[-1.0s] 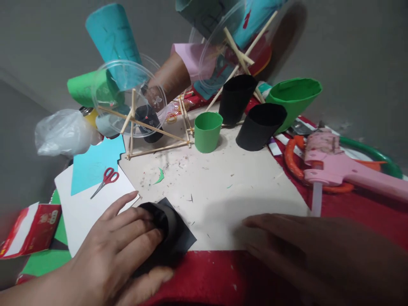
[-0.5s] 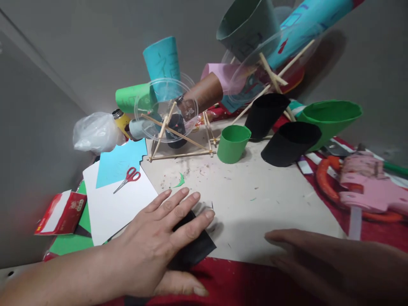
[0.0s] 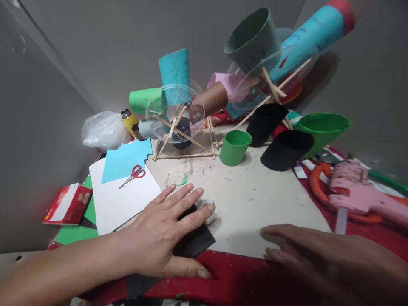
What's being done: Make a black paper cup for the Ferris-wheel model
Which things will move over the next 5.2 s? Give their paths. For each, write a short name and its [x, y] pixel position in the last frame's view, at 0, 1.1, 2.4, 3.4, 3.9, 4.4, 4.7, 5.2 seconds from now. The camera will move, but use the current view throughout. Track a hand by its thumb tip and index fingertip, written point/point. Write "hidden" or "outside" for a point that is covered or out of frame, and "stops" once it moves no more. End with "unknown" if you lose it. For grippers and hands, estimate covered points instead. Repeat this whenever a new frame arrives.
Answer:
black paper cup: hidden [184, 214] [189, 247] [176, 224] [189, 218] [190, 252] [187, 258] [180, 255]
black paper sheet: [188, 243] [188, 243] [178, 259] [204, 263] [201, 249] [196, 258] [196, 254] [192, 256]
left hand: [205, 284]/[213, 208] [160, 222]/[162, 218] [169, 258]/[162, 253] [133, 231]/[151, 231] unknown

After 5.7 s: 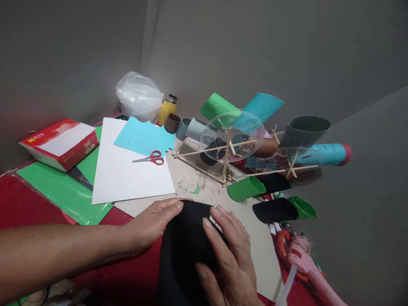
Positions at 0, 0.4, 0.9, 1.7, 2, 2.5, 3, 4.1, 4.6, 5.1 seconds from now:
black paper cup: [204, 252] [203, 251] [204, 250] [193, 197] [192, 195] [192, 195] [200, 188] [194, 185] stops
black paper sheet: [183, 259] [182, 261] [182, 261] [179, 258] [178, 259] [179, 256] [183, 240] [173, 227] stops
left hand: [188, 204]/[203, 207] [188, 203]/[203, 208] [186, 202]/[194, 212] [173, 191]/[185, 198] [173, 191]/[185, 197] [171, 188]/[184, 197] [166, 173]/[176, 178] [176, 178]/[177, 169] [238, 177]/[237, 157] [231, 203]/[235, 185]
right hand: [202, 255]/[208, 224] [202, 256]/[208, 221] [200, 257]/[210, 224] [213, 238]/[224, 209] [211, 224]/[217, 200] [204, 221]/[202, 203] [210, 214]/[211, 197] [214, 221]/[213, 200] [229, 219]/[228, 198] [237, 220]/[232, 201]

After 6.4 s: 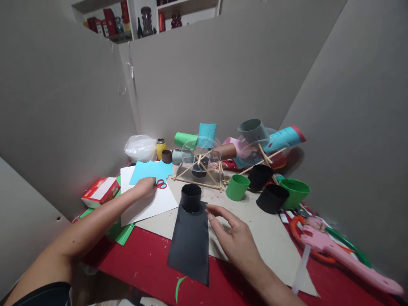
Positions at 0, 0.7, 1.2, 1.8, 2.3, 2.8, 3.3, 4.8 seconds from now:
black paper cup: [191, 197] [191, 197] [191, 197] [191, 197] [191, 197] [192, 197] [195, 206] [169, 179]
black paper sheet: [191, 241] [191, 241] [191, 241] [191, 241] [191, 241] [190, 240] [195, 245] [194, 196]
small red-handled scissors: [159, 184] [181, 243] [188, 246] [213, 228] [220, 213] [221, 209] [220, 209] [187, 243]
left hand: [159, 187]/[157, 183] [176, 236]/[170, 240] [186, 242]/[177, 245] [178, 188]/[177, 190] [188, 192]/[187, 188] [189, 194]/[187, 191] [188, 193]/[186, 198] [165, 187]/[166, 189]
right hand: [210, 215]/[205, 210] [191, 244]/[185, 234] [190, 249]/[189, 249] [204, 223]/[208, 238] [212, 211]/[208, 217] [215, 206]/[211, 213] [213, 207]/[210, 213] [180, 250]/[194, 268]

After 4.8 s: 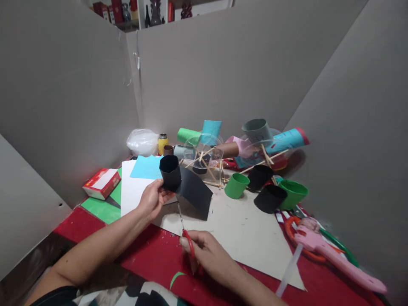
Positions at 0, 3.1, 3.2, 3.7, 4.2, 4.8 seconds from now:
black paper cup: [170, 173] [173, 191] [173, 190] [174, 191] stops
black paper sheet: [194, 190] [203, 184] [204, 183] [210, 179] [218, 178] [220, 181]
small red-handled scissors: [185, 233] [203, 220] stops
left hand: [166, 181]/[166, 182] [177, 192]/[172, 193] [178, 192]/[172, 194] [178, 193]/[173, 192] [177, 194]/[173, 188] [178, 197]/[176, 192]
right hand: [177, 239]/[189, 257] [195, 222]/[206, 243] stops

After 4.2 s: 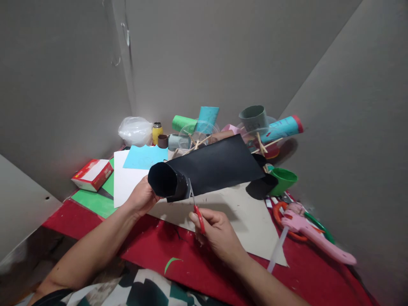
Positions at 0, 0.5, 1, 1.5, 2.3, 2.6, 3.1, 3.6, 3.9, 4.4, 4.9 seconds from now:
black paper cup: [167, 182] [169, 183] [167, 186] [168, 184] [170, 180] [175, 177] [168, 185] [168, 182] [169, 182] [168, 186] [167, 186]
black paper sheet: [215, 167] [217, 169] [218, 180] [211, 183] [201, 188] [203, 188] [202, 188] [203, 187] [202, 191] [204, 196] [205, 196]
left hand: [171, 184]/[166, 178] [172, 188]/[170, 183] [168, 190]/[164, 186] unknown
right hand: [189, 212]/[202, 233] [189, 212]/[201, 232] [188, 213]/[200, 233] [188, 211]/[195, 236] [189, 205]/[199, 226] [190, 202]/[197, 224] [187, 207]/[198, 228] [189, 205]/[200, 227] [188, 206]/[199, 230] [190, 205]/[198, 231] [190, 206]/[201, 228]

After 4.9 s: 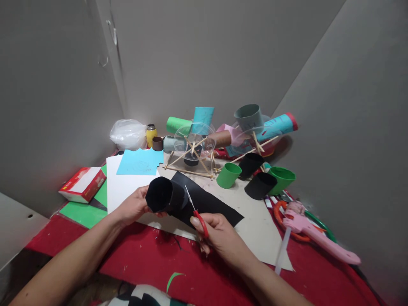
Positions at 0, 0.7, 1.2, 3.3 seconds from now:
black paper sheet: [205, 204] [203, 205] [203, 208] [191, 234]

